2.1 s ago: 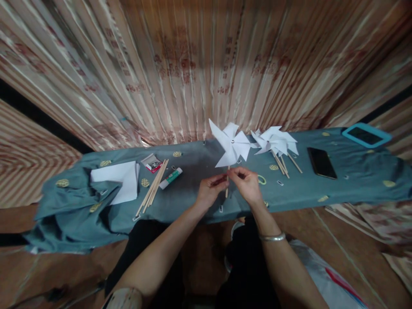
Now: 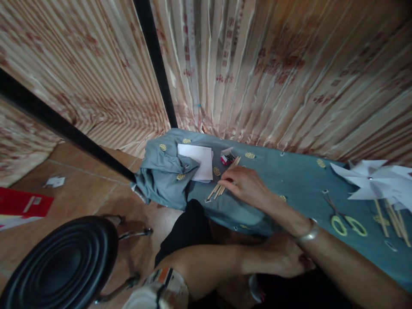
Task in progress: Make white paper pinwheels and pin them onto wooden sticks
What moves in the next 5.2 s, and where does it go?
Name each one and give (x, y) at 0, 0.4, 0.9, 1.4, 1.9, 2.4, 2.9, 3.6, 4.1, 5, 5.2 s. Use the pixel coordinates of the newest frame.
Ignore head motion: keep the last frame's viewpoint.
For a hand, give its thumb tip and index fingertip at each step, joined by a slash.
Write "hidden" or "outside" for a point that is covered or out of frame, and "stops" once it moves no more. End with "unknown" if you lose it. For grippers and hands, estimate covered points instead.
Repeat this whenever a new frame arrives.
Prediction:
square white paper sheet: (200, 160) (200, 160) (200, 160) (286, 147) (335, 182) (278, 198) (268, 191) (266, 190) (265, 190) (271, 193) (271, 194)
left hand: (322, 271)/(327, 269) (320, 280)/(321, 275) (320, 283)/(322, 282) (295, 244)/(300, 243) (275, 207)/(284, 185) (268, 211)/(271, 209) (273, 219)/(280, 204) (273, 228)/(273, 203) unknown
right hand: (220, 184)/(221, 186) (211, 180)/(212, 182) (215, 173)/(215, 177) (322, 168)/(328, 170) (325, 209)/(317, 208) (291, 226)/(288, 222) (280, 192)/(277, 192) (279, 189)/(277, 190) (279, 188)/(276, 188) (292, 204)/(296, 192) (302, 208)/(303, 196)

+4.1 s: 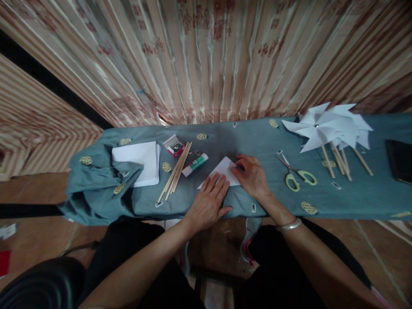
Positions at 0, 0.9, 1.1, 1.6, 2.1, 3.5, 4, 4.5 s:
square white paper sheet: (223, 173) (228, 174) (228, 175) (228, 176) (232, 175) (241, 184) (244, 189) (240, 183)
right hand: (233, 167)/(233, 167) (249, 179)/(252, 165) (259, 180)/(259, 166) (256, 178)/(254, 166) (246, 181)/(246, 175) (261, 197)/(248, 191) (266, 200)/(249, 193) (255, 187)/(252, 188)

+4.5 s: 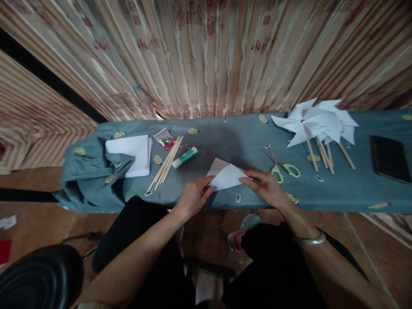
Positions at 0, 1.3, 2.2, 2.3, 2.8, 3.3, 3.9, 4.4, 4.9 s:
square white paper sheet: (225, 175) (219, 173) (219, 172) (219, 172) (221, 171) (223, 174) (223, 175) (219, 175) (222, 163)
left hand: (214, 186)/(217, 179) (233, 207)/(230, 182) (233, 209)/(229, 182) (232, 209)/(229, 182) (232, 209)/(230, 182) (207, 209)/(210, 188) (197, 211)/(199, 193) (202, 179)/(200, 168) (209, 174)/(210, 173)
right hand: (240, 179)/(238, 180) (235, 167)/(236, 170) (234, 167)/(235, 169) (235, 168)/(234, 168) (230, 176)/(236, 162) (250, 172)/(256, 158) (258, 167)/(253, 156) (226, 165)/(224, 164) (240, 174)/(236, 173)

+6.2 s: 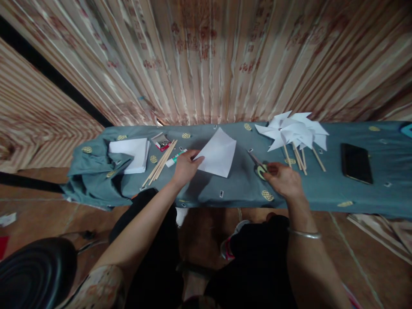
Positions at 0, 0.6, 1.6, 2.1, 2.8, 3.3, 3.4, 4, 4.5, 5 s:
square white paper sheet: (217, 154) (213, 139) (209, 132) (211, 132) (211, 132) (213, 133) (213, 134) (215, 136) (219, 139) (219, 139)
green-handled scissors: (259, 167) (229, 168) stops
left hand: (204, 157)/(204, 157) (197, 140)/(196, 137) (194, 137)/(193, 134) (197, 137)/(195, 136) (197, 138)/(197, 136) (197, 139)/(197, 136) (197, 139)/(197, 136) (200, 140)/(199, 140) (202, 144)/(201, 142) (203, 145)/(201, 143)
right hand: (263, 172)/(264, 168) (231, 175)/(230, 166) (228, 175)/(220, 171) (229, 175)/(221, 172) (228, 176)/(221, 172) (227, 177)/(221, 174) stops

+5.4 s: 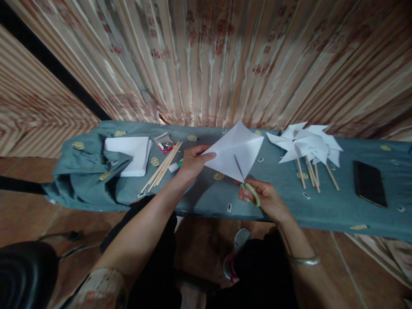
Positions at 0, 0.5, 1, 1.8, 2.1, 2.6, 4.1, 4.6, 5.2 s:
square white paper sheet: (236, 149) (237, 151) (238, 151) (238, 153) (238, 153) (238, 152) (238, 154) (224, 147) (212, 130)
green-handled scissors: (245, 182) (245, 183) (245, 183) (245, 184) (246, 183) (245, 183) (270, 155) (256, 156) (222, 191)
left hand: (217, 155)/(215, 151) (218, 155)/(215, 153) (218, 156)/(216, 154) (219, 157)/(217, 155) (220, 158)/(217, 155) (220, 157)/(217, 154) (239, 177)/(232, 159) (223, 162)/(216, 153) (214, 145)/(203, 132)
right hand: (241, 191)/(241, 193) (240, 190)/(237, 189) (240, 189)/(238, 188) (241, 188)/(241, 194) (240, 189)/(240, 194) (239, 189)/(240, 194) (250, 156)/(256, 153) (236, 158)/(243, 156) (213, 199)/(210, 196)

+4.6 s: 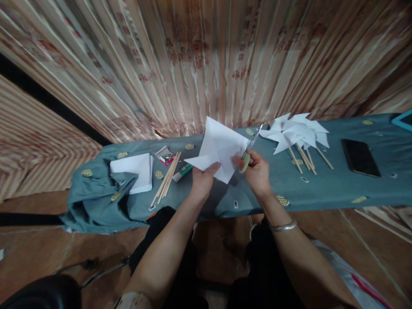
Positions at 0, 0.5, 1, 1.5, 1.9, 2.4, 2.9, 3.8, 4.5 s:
square white paper sheet: (219, 149) (206, 137) (208, 138) (209, 138) (208, 138) (207, 137) (207, 139) (213, 142) (217, 145)
green-handled scissors: (249, 152) (225, 190) (224, 186) (223, 185) (223, 185) (222, 185) (222, 185) (224, 183) (226, 183)
left hand: (221, 163)/(214, 157) (210, 149)/(198, 139) (213, 151)/(203, 145) (213, 151)/(205, 147) (212, 151)/(205, 146) (211, 150)/(202, 144) (208, 149)/(202, 146) (212, 153)/(209, 152) (216, 157)/(213, 157)
right hand: (231, 157)/(238, 154) (218, 198)/(216, 196) (215, 193)/(215, 193) (215, 192)/(215, 193) (215, 193)/(214, 192) (213, 195)/(214, 191) (213, 195)/(215, 192) (215, 191)/(215, 189) (216, 188)/(218, 187)

